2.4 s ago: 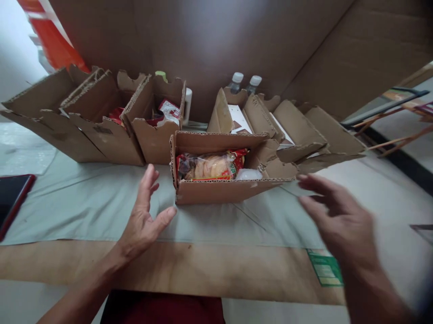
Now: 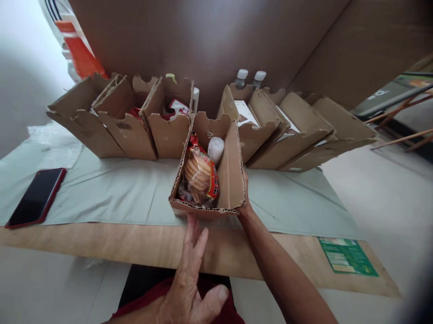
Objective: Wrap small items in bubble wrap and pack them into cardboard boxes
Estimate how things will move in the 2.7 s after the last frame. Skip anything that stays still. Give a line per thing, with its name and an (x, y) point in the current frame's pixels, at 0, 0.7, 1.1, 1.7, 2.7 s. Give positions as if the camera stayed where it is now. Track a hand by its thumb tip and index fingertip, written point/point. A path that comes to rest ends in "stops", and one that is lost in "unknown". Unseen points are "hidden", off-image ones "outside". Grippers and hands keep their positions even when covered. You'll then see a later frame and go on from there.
small bubble wrap piece: (216, 148) (223, 147) (218, 132) (213, 107) (213, 107)
cardboard box with biscuit packet: (211, 169) (229, 168) (215, 147) (210, 114) (210, 114)
left hand: (219, 282)/(204, 230) (203, 212)/(192, 175) (198, 184)/(190, 166) (197, 167)/(196, 152) (168, 224)/(175, 218)

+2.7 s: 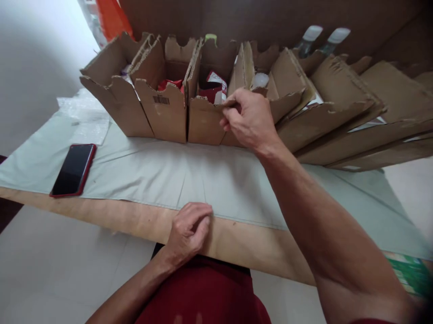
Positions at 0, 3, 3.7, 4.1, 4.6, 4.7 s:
cardboard box with maroon and white pouch: (213, 97) (296, 144) stops
small bubble wrap piece: hidden (137, 176) (229, 211) (228, 204) stops
left hand: (205, 216)/(214, 211) (174, 181)/(178, 178) (217, 240)/(223, 231) (210, 207)/(222, 196) (192, 190)/(190, 177) (194, 190)/(191, 181)
right hand: (225, 105)/(219, 108) (259, 210)/(258, 198) (278, 209)/(272, 192) (231, 215)/(221, 201) (279, 213)/(276, 203) (268, 205)/(266, 199)

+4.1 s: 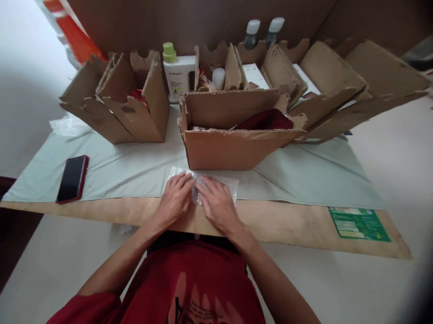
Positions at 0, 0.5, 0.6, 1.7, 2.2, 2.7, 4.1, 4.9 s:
small bubble wrap piece: (202, 187) (202, 189) (203, 189) (200, 192) (199, 193) (185, 197) (169, 183) (169, 181)
left hand: (186, 191)/(197, 181) (172, 180)/(170, 170) (174, 181)/(172, 173) (169, 199)/(180, 184) (165, 194)/(166, 185) (156, 176)/(158, 171) (160, 196)/(164, 186) (161, 184)/(161, 175)
right hand: (204, 195)/(195, 186) (244, 188)/(243, 181) (236, 183)/(236, 178) (222, 212)/(218, 200) (246, 204)/(244, 194) (205, 214)/(203, 194) (182, 191)/(178, 187) (179, 190)/(174, 184)

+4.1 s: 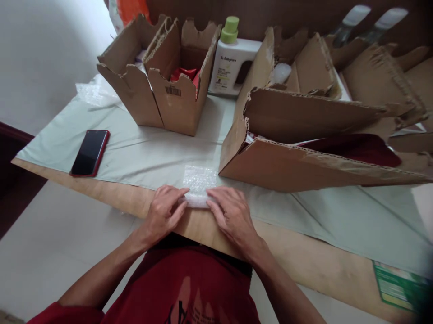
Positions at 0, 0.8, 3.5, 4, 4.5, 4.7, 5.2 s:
cardboard box with maroon and white pouch: (318, 147) (318, 147) (304, 153) (297, 148) (301, 155) (289, 166) hidden
small bubble wrap piece: (199, 189) (197, 186) (315, 155) (316, 152) (301, 171) (295, 178) (280, 177)
left hand: (184, 200)/(192, 191) (186, 186)/(187, 175) (248, 166)/(275, 168) (249, 171)/(285, 131) (259, 182)/(245, 142) (234, 191)/(227, 155) (364, 266)/(319, 149)
right hand: (211, 201)/(205, 195) (205, 198)/(201, 189) (336, 157)/(360, 166) (351, 163)/(339, 152) (341, 191)/(332, 178) (343, 212)/(331, 185) unknown

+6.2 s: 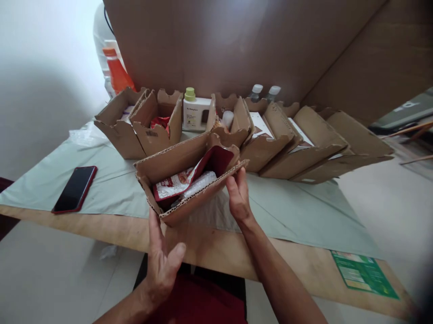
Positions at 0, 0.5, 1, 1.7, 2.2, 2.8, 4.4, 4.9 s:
cardboard box with maroon and white pouch: (189, 178) (174, 173) (180, 166) (191, 131) stops
small bubble wrap piece: (200, 184) (191, 170) (195, 165) (202, 125) stops
cardboard box with bright red packet: (158, 123) (158, 123) (158, 123) (158, 123) (158, 123) (148, 146) (246, 165) (246, 165)
wide bubble wrap sheet: hidden hidden hidden hidden hidden hidden (88, 131) (99, 131)
left hand: (182, 240)/(154, 205) (191, 258)/(162, 220) (198, 244)/(180, 211) (208, 173)/(194, 149) (164, 202)/(161, 186) (136, 209)/(121, 193) (108, 157)/(109, 155) (91, 129)/(94, 134)
right hand: (227, 175)/(228, 157) (208, 159)/(209, 139) (212, 160)/(205, 147) (219, 163)/(212, 159) (191, 158)/(188, 150) (158, 161)/(154, 165) unknown

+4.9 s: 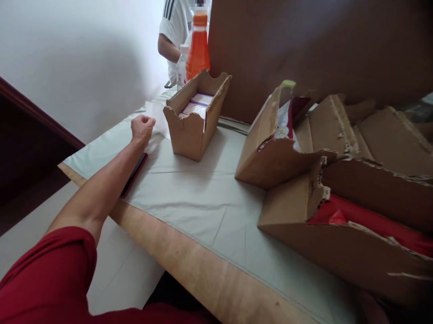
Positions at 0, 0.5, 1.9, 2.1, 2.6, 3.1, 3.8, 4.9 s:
wide bubble wrap sheet: (158, 119) (197, 220) (240, 314) (233, 301) outside (257, 317) (254, 310) outside
left hand: (150, 115)/(152, 120) (206, 249)/(213, 252) (189, 236)/(187, 222) (208, 247)/(201, 247) (231, 267)/(237, 249) (244, 312)/(248, 265) outside (236, 303)/(255, 275)

